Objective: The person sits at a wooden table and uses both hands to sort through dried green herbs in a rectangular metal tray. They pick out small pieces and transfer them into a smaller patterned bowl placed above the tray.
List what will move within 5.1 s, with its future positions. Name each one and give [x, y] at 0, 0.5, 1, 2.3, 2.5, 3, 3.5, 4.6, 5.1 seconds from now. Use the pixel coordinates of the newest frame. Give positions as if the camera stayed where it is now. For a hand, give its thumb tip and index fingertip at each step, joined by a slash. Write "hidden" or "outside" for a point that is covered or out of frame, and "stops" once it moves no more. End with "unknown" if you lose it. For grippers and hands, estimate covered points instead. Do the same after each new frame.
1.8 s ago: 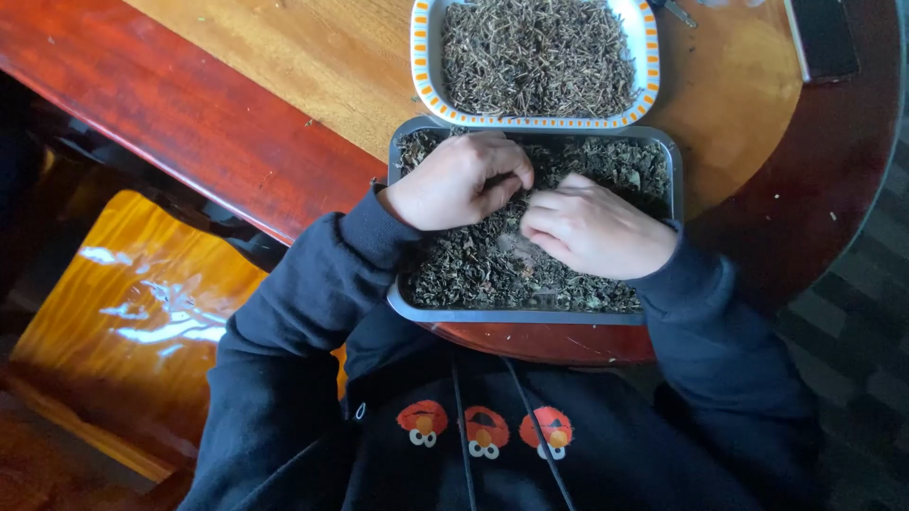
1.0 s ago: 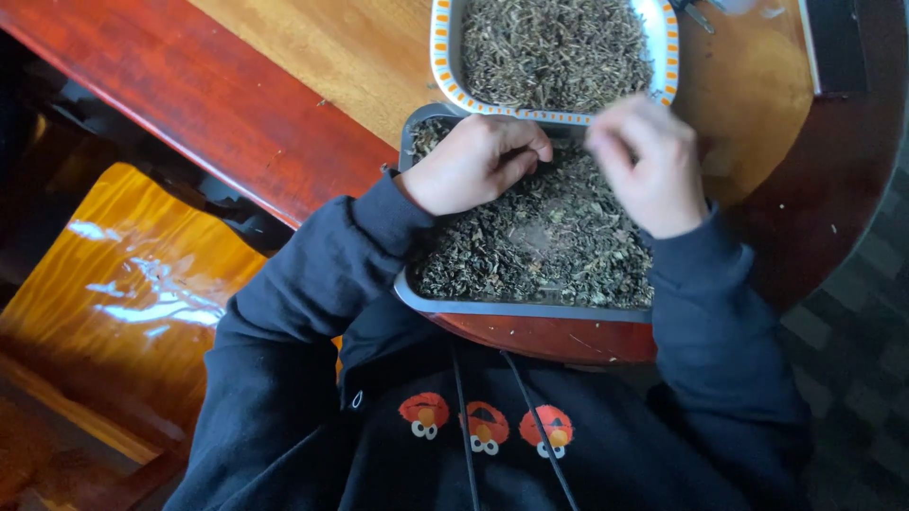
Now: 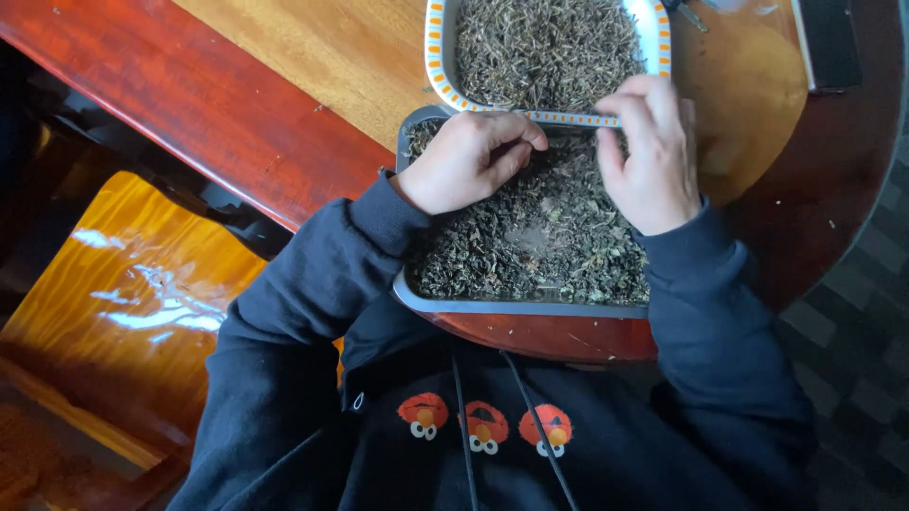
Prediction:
right hand: [606, 128]/[605, 120] [522, 240]/[520, 238] [583, 177]/[579, 168] [572, 230]/[573, 228] [554, 242]/[546, 237] [557, 227]/[560, 230] [606, 139]/[604, 118] [546, 233]/[545, 231] [535, 246]/[536, 243]

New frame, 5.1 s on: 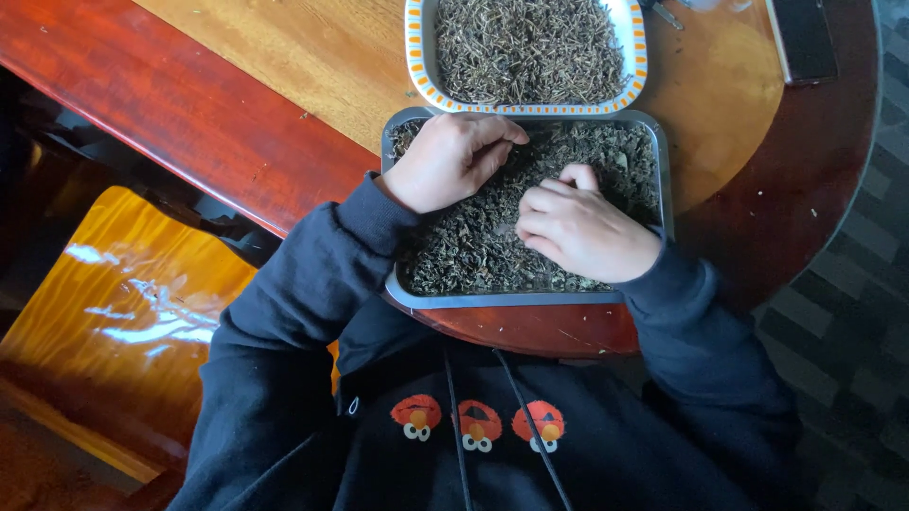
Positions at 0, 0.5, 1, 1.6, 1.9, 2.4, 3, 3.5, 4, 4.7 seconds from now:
right hand: [524, 241]/[524, 238] [534, 243]/[533, 232] [526, 215]/[529, 208] [546, 198]/[552, 195] [553, 190]/[555, 198] [561, 192]/[557, 191] [565, 128]/[555, 115] [531, 176]/[529, 181] [541, 225]/[531, 226] [551, 231]/[551, 230]

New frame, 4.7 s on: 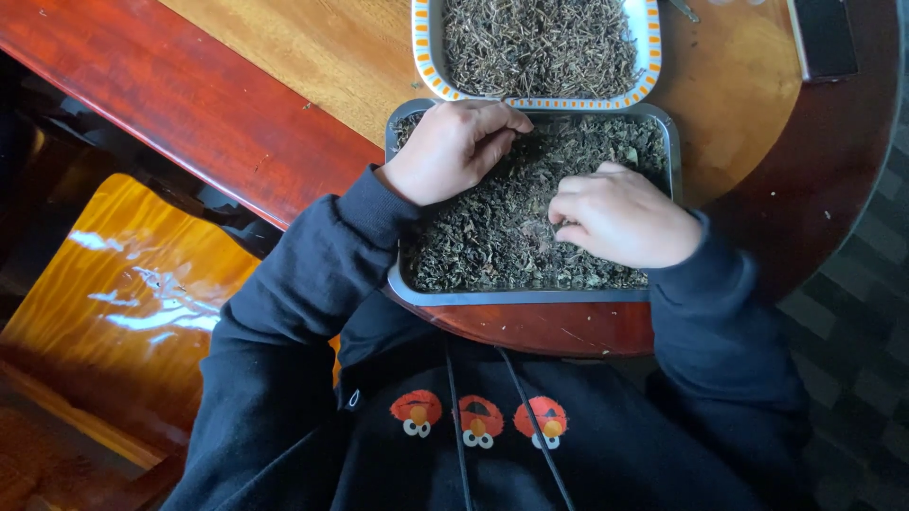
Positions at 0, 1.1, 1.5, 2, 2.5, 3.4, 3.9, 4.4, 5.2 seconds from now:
left hand: [516, 132]/[529, 126] [512, 134]/[529, 127] [522, 28]/[534, 23] [561, 240]/[570, 236] [547, 202]/[557, 207] [551, 214]/[552, 215] [533, 102]/[552, 96] [501, 166]/[493, 180] [517, 213]/[524, 215]
right hand: [557, 227]/[557, 226] [563, 201]/[568, 205] [579, 209]/[585, 218] [628, 150]/[628, 148] [628, 137]/[630, 144] [631, 124]/[633, 131] [632, 123]/[634, 132] [632, 121]/[632, 129] [624, 128]/[622, 136]

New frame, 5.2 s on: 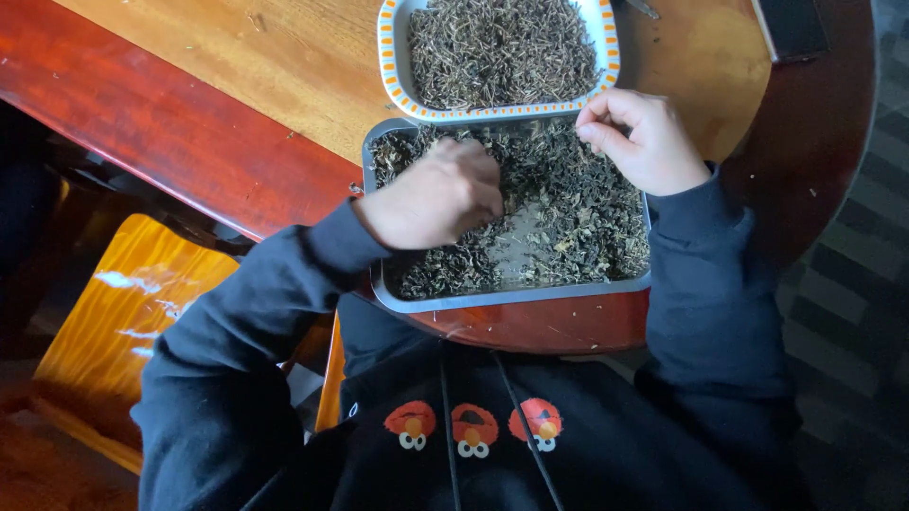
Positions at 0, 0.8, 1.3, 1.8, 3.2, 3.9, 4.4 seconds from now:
left hand: [490, 217]/[496, 217] [544, 261]/[542, 259] [529, 257]/[526, 258] [522, 225]/[530, 233] [541, 187]/[549, 169] [446, 302]/[472, 298] [476, 207]/[484, 193]
right hand: [584, 126]/[582, 133] [578, 128]/[578, 138] [577, 130]/[577, 138] [573, 131]/[574, 138] [598, 109]/[598, 117] [575, 24]/[585, 35] [534, 143]/[534, 141]

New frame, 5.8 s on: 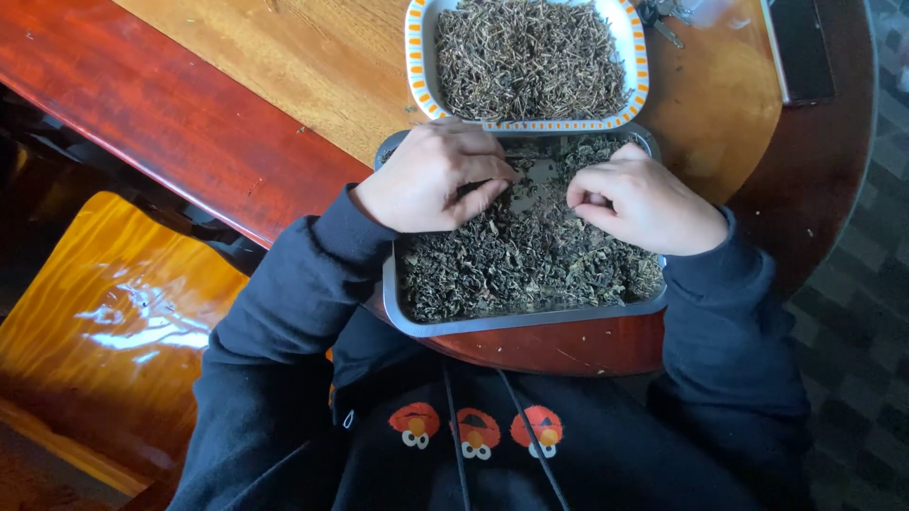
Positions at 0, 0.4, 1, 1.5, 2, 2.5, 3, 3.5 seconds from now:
left hand: [509, 182]/[508, 184] [505, 213]/[511, 212] [466, 118]/[469, 124] [485, 137]/[482, 138] [506, 206]/[504, 201] [506, 213]/[490, 216] [498, 292]/[527, 274] [482, 222]/[512, 218]
right hand: [577, 208]/[578, 208] [590, 131]/[585, 110] [538, 251]/[527, 243] [506, 244]/[483, 230] [559, 213]/[548, 204] [549, 227]/[529, 220] [583, 204]/[577, 190] [588, 204]/[588, 197]

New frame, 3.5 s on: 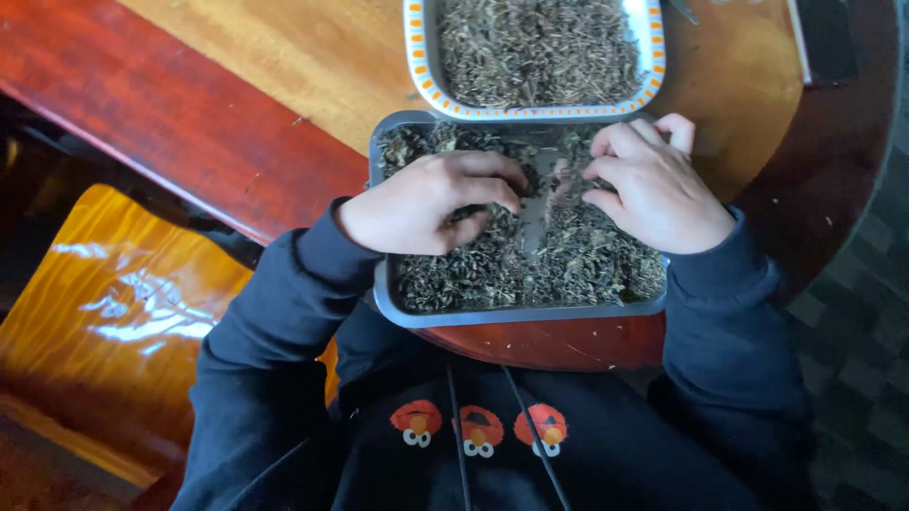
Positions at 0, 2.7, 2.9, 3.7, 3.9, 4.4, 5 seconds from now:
dried green herbs: [520, 231] [526, 224] [530, 226] [545, 234] [535, 233] stops
left hand: [487, 217]/[519, 213] [304, 449]/[314, 443] [540, 269]/[531, 265] [536, 204]/[522, 198] [514, 231]/[516, 231] [501, 227]/[504, 225] [515, 226]/[502, 229]
right hand: [596, 193]/[596, 187] [524, 227]/[534, 230] [545, 210]/[561, 216] [582, 190]/[588, 191] [583, 186]/[585, 188] [579, 201]/[580, 203] [568, 245]/[566, 243]

